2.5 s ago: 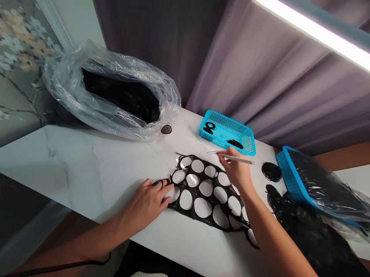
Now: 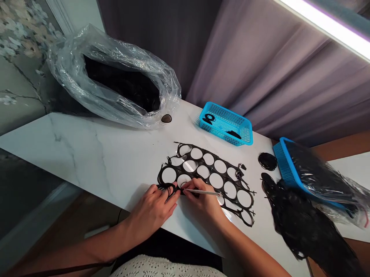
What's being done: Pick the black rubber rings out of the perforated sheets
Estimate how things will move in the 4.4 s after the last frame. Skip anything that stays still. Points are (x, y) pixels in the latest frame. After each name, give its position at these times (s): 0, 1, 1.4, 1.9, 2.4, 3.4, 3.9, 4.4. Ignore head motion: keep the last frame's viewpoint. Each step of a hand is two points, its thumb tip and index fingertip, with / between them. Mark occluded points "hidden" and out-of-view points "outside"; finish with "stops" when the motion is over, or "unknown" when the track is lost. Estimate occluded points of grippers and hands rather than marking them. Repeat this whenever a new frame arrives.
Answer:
metal tweezers: (203, 192) (189, 179) (186, 185) (200, 164) (238, 207) (244, 197) (233, 188) (310, 216)
black perforated rubber sheet: (207, 179) (207, 179) (207, 179) (210, 176) (220, 171) (227, 169) (218, 170) (280, 192)
bunch of thin black rubber rings: (168, 189) (152, 190) (152, 191) (152, 189) (185, 171) (183, 161) (152, 139) (184, 130)
left hand: (174, 200)/(181, 191) (161, 200)/(168, 188) (160, 200)/(168, 189) (159, 199)/(167, 188) (196, 178)/(196, 170) (187, 157)/(189, 152) (156, 149)/(161, 142) (191, 125)/(190, 116)
right hand: (186, 190)/(186, 192) (173, 183)/(176, 187) (172, 187)/(172, 189) (195, 155)/(193, 159) (215, 217)/(225, 221) (223, 190)/(226, 200) (216, 179)/(217, 187) (283, 195)/(279, 203)

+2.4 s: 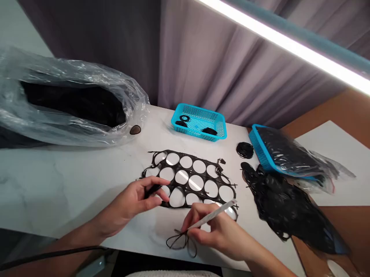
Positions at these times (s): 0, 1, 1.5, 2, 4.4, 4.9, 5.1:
metal tweezers: (211, 215) (219, 201) (208, 193) (284, 202) hidden hidden hidden
black perforated rubber sheet: (189, 180) (193, 179) (188, 180) (248, 187) stops
bunch of thin black rubber rings: (152, 190) (147, 181) (115, 161) (151, 143) hidden hidden hidden
left hand: (162, 196)/(167, 184) (149, 175)/(156, 167) (120, 172)/(129, 160) (156, 137)/(156, 127) (195, 121)/(193, 117) (117, 117)/(114, 111) (99, 94)/(93, 88)
right hand: (188, 233)/(199, 235) (198, 198)/(203, 208) (189, 189)/(193, 196) (257, 187)/(257, 195) unknown

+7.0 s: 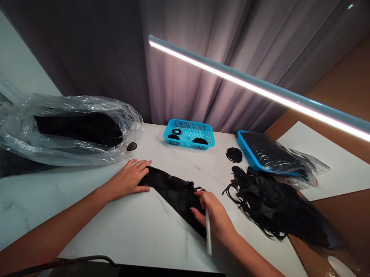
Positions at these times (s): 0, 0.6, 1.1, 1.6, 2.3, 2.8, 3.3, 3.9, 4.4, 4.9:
metal tweezers: (208, 229) (242, 166) (249, 191) (225, 174) (236, 166) (258, 156) (254, 245) (285, 220) (239, 204) (234, 203)
black perforated rubber sheet: (176, 195) (173, 165) (172, 166) (171, 193) (175, 192) (181, 153) (173, 184) (171, 186) (168, 185) (168, 185)
left hand: (149, 185)/(146, 179) (144, 137)/(144, 140) (122, 172)/(134, 175) (158, 175)/(168, 175) (201, 169)/(202, 165) (144, 135)/(142, 138) unknown
right hand: (199, 205)/(202, 209) (215, 158)/(227, 162) (220, 182)/(232, 183) (218, 170)/(221, 168) (213, 164)/(224, 165) (233, 141)/(249, 146) (233, 214)/(238, 227) (265, 200)/(246, 201) (219, 203)/(223, 206) (219, 207)/(224, 213)

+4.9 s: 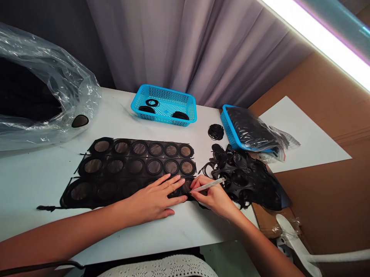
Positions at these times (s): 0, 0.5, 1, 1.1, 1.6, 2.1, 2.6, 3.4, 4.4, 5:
metal tweezers: (208, 185) (229, 163) (204, 164) (203, 164) (202, 166) (206, 146) (194, 148) (190, 144) (199, 139) (185, 165)
left hand: (174, 211)/(187, 199) (173, 214)/(187, 200) (175, 194)/(186, 177) (175, 194)/(186, 178) (175, 194)/(187, 178) (178, 186)/(184, 167) unknown
right hand: (193, 190)/(197, 196) (215, 164)/(212, 166) (189, 169)/(192, 173) (189, 169)/(192, 173) (187, 171)/(190, 176) (197, 146)/(197, 149) (186, 151)/(188, 154) (181, 145)/(182, 149) (192, 140)/(188, 142) (171, 171)/(176, 174)

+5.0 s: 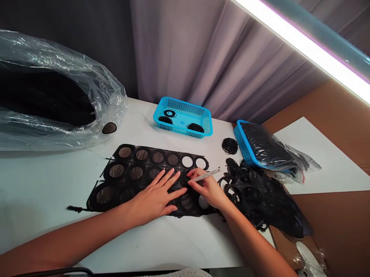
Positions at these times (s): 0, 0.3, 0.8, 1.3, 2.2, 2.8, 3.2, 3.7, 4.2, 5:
metal tweezers: (204, 176) (203, 177) (230, 179) (208, 205) (200, 196) (187, 202) (214, 177) (186, 174) (186, 167) (185, 155)
right hand: (190, 181)/(195, 185) (188, 182)/(193, 188) (212, 175)/(210, 178) (191, 207)/(196, 214) (188, 192)/(185, 193) (169, 208)/(174, 215) (197, 174)/(194, 177) (172, 182)/(175, 186) (173, 183)/(170, 187) (173, 162)/(174, 166)

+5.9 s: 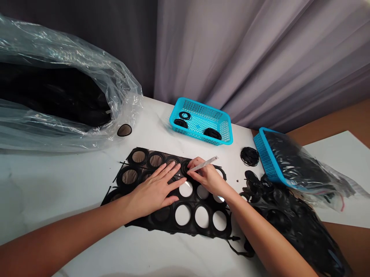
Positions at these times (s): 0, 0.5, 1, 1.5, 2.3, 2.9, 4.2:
metal tweezers: (203, 165) (200, 171) (291, 176) (298, 196) (217, 163) (229, 160) (200, 161)
black perforated rubber sheet: (169, 192) (169, 192) (169, 192) (169, 192) (168, 188) (183, 191) (185, 197)
left hand: (177, 198)/(187, 179) (177, 198)/(186, 180) (176, 196)/(186, 179) (189, 226)/(199, 207) (222, 227)/(221, 226) (243, 240)/(238, 232) unknown
right hand: (189, 171)/(190, 175) (188, 173)/(187, 177) (259, 168)/(259, 174) (268, 177)/(263, 181) (220, 164)/(219, 165) (228, 161)/(231, 166) (185, 171)/(187, 172)

